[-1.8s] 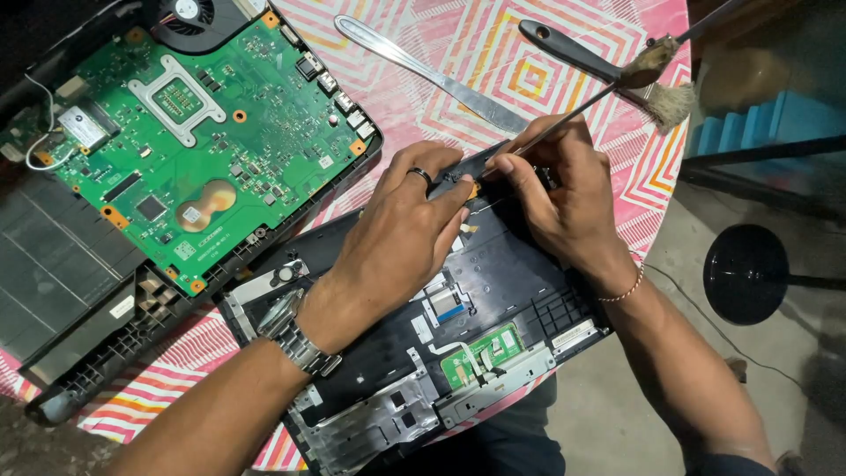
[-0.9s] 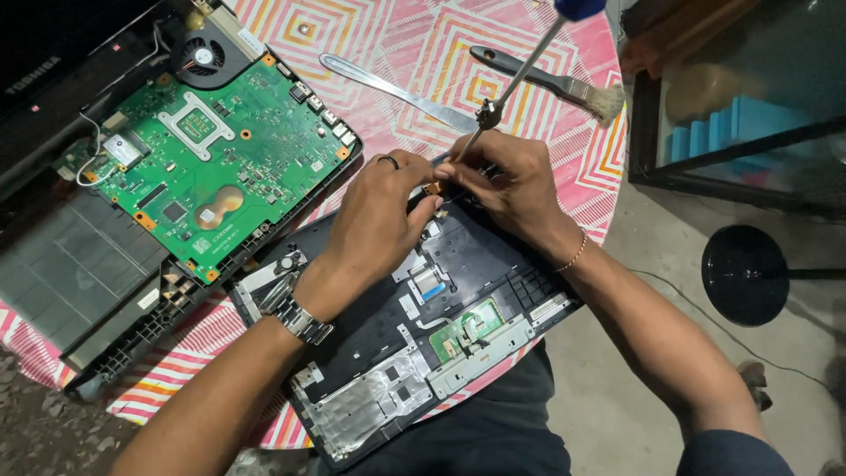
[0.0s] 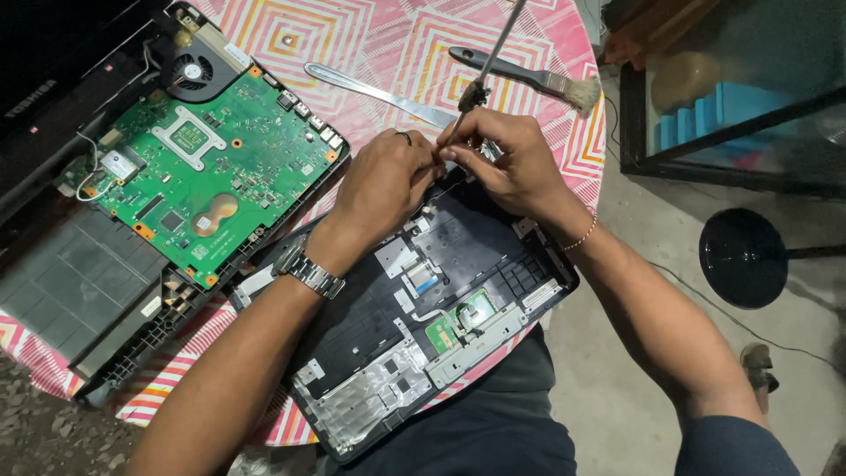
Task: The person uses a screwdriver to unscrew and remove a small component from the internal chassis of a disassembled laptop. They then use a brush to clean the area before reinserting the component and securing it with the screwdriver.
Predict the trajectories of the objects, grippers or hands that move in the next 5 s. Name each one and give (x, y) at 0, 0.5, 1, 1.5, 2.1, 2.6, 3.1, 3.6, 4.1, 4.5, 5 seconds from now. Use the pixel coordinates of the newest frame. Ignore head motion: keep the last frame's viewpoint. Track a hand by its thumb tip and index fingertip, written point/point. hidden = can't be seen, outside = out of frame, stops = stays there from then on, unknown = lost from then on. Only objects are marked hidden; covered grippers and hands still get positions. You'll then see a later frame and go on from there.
long screwdriver with blue and white handle: (473, 95) (505, 77) (489, 89) (503, 74) (498, 76) (489, 78) (483, 88) (450, 104) (457, 96) (501, 73) (577, 68)
left hand: (431, 171)/(426, 180) (433, 175)/(452, 141) (430, 179)/(444, 151) (441, 170)/(446, 132) (428, 173)/(439, 150) (426, 170)/(435, 148) (423, 174)/(432, 161) (425, 175)/(428, 181) (419, 170)/(428, 175) (405, 176)/(426, 161) (422, 187)/(428, 168)
right hand: (439, 148)/(440, 147) (446, 137)/(452, 136) (444, 146)/(430, 129) (446, 140)/(456, 93) (443, 135)/(446, 104) (435, 136)/(441, 109) (426, 145)/(433, 128) (421, 148)/(410, 133) (423, 151)/(412, 123) (450, 135)/(455, 125) (485, 123)/(495, 111)

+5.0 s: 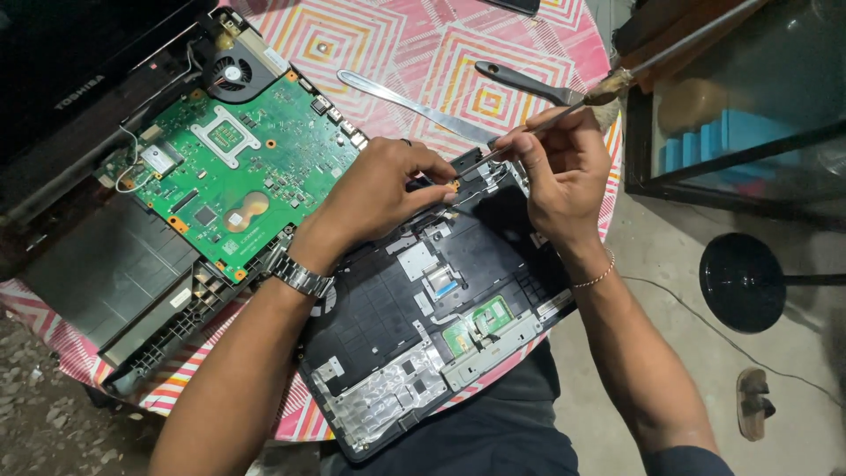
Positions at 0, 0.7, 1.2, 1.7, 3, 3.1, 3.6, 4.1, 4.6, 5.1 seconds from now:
long screwdriver with blue and white handle: (608, 89) (641, 90) (671, 166) (632, 188) (636, 158) (635, 158) (631, 152) (645, 149) (648, 152) (657, 149)
left hand: (449, 195)/(455, 177) (443, 163)/(440, 162) (378, 148)/(373, 187) (432, 234)/(426, 235) (418, 241)/(432, 244) (419, 235)/(430, 246) (429, 255)/(439, 228) (424, 253)/(436, 225) (429, 242)/(423, 242) (438, 241)/(428, 244)
right hand: (517, 137)/(526, 126) (543, 131)/(554, 122) (607, 210)/(618, 199) (639, 183)/(632, 192) (613, 166)/(630, 165) (612, 165)/(628, 166) (602, 162)/(624, 167) (609, 162)/(628, 166) stops

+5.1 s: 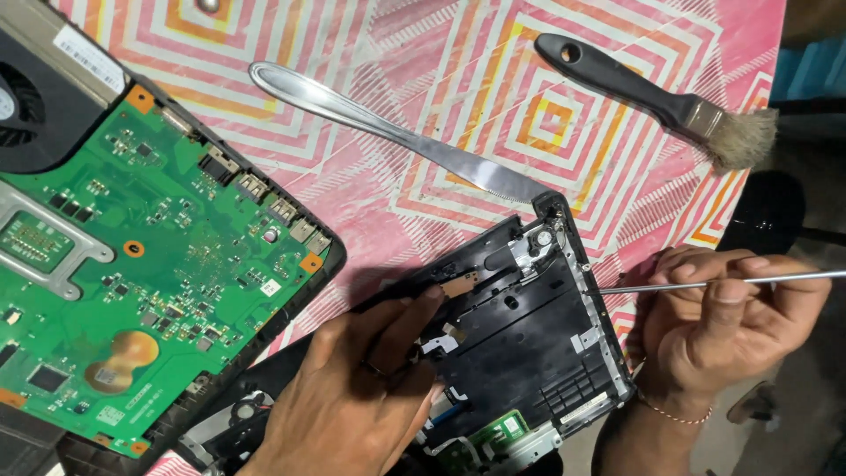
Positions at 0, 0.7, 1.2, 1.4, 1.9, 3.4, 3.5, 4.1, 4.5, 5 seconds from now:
long screwdriver with blue and white handle: (820, 275) (836, 283) (821, 284) (813, 283) outside outside outside (524, 448) (505, 450) (497, 473)
left hand: (429, 374)/(414, 382) (449, 378)/(429, 378) (449, 376)/(436, 373) (450, 374)/(431, 374) (453, 405)/(448, 393) outside outside outside outside outside
right hand: (731, 276)/(751, 269) (752, 289)/(749, 282) (752, 293)/(755, 282) (752, 289)/(757, 281) (777, 300)/(797, 295) outside outside outside outside outside

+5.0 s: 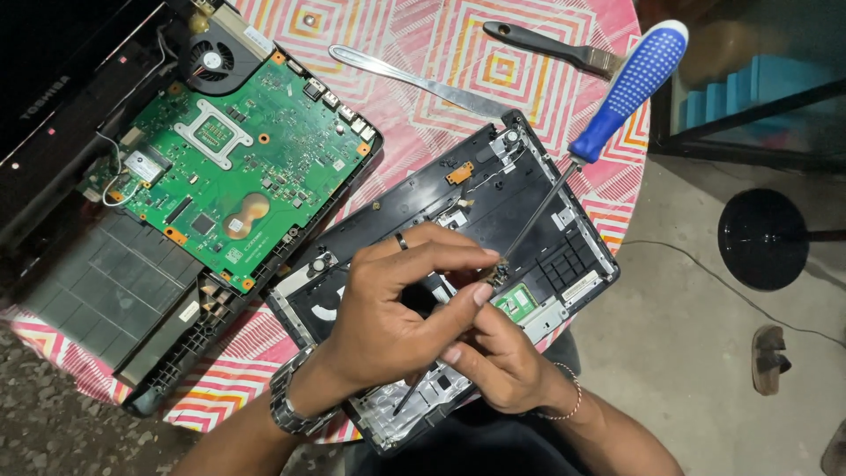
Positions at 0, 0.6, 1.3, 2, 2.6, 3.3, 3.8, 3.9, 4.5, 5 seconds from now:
long screwdriver with blue and white handle: (498, 272) (493, 258) (492, 255) (494, 255) (504, 274) (504, 283) (496, 272) (494, 271) (485, 266) (484, 261)
left hand: (483, 284)/(494, 262) (480, 282)/(480, 273) (478, 278)/(481, 268) (481, 278)/(478, 261) (492, 301)/(489, 289) (487, 308)/(491, 295) (486, 286)/(479, 279) (487, 287)/(483, 279) (476, 286)/(473, 278) (474, 285)/(477, 270)
right hand: (446, 350)/(441, 338) (447, 347)/(442, 332) (446, 331)/(439, 317) (451, 324)/(446, 316) (452, 316)/(442, 320) (452, 316)/(445, 325) (451, 318)/(445, 331) (453, 320)/(448, 333) (455, 328)/(453, 334) (449, 321)/(453, 338)

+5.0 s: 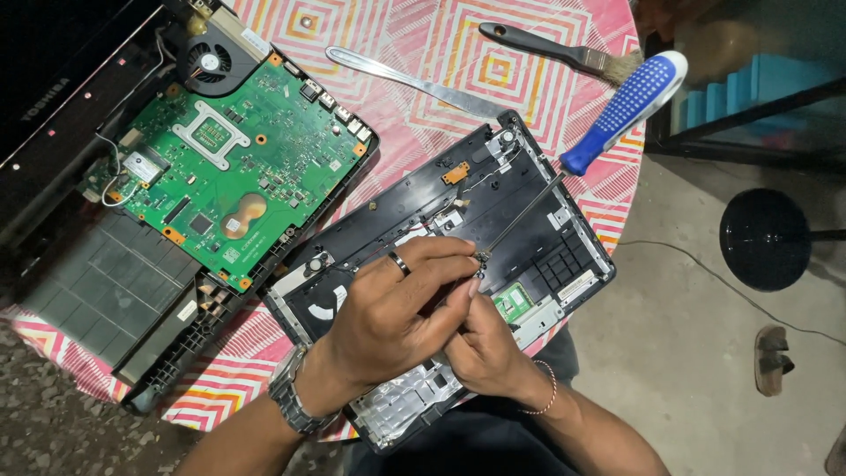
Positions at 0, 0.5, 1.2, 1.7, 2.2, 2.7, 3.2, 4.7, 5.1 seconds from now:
long screwdriver with blue and white handle: (481, 259) (475, 258) (475, 250) (474, 252) (538, 248) (705, 168) (702, 222) (643, 95) (634, 92)
left hand: (470, 281)/(473, 266) (464, 277)/(458, 271) (465, 269)/(462, 264) (459, 270)/(459, 265) (424, 248)/(419, 252) (442, 218)/(445, 208) (442, 218)/(453, 221) (464, 176)/(461, 151) (461, 172)/(462, 151)
right hand: (447, 319)/(451, 335) (434, 313)/(430, 334) (434, 308)/(436, 307) (448, 309)/(445, 314) (468, 288)/(466, 278) (593, 180)/(619, 171) (566, 219)/(604, 225) (529, 130)/(557, 125) (522, 128)/(550, 121)

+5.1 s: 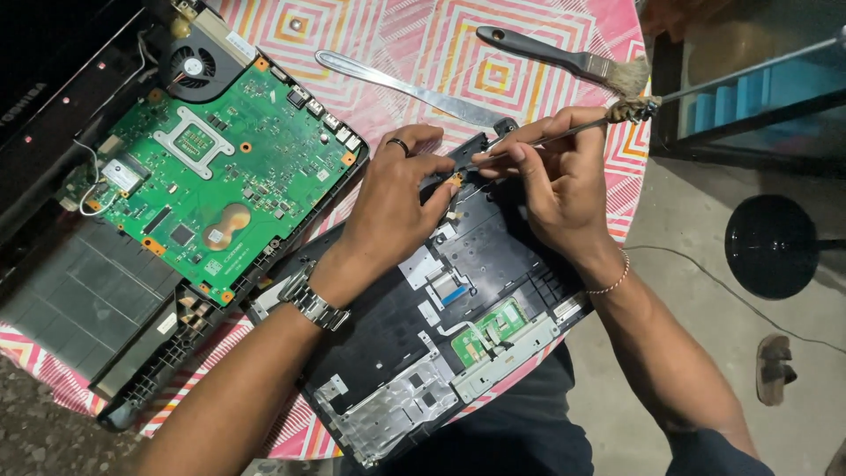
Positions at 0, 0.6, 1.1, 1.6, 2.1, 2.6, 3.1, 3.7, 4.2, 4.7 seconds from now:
long screwdriver with blue and white handle: (634, 110) (628, 111) (630, 114) (632, 114) (626, 112) (609, 121) (579, 130) (553, 98) (529, 103) (540, 103)
left hand: (453, 184)/(455, 163) (452, 187)/(456, 175) (451, 188)/(454, 176) (450, 187)/(453, 178) (451, 184)/(455, 169) (449, 186)/(456, 172) (447, 189)/(455, 172) (457, 181)/(464, 164) (460, 176)/(463, 184) (459, 172)/(477, 168)
right hand: (516, 144)/(545, 137) (513, 145)/(542, 141) (514, 147)/(543, 142) (516, 146)/(546, 142) (514, 147)/(542, 142) (495, 153)/(526, 143) (478, 157)/(506, 152) (460, 154)/(484, 149) (479, 152)/(464, 139) (474, 149)/(490, 150)

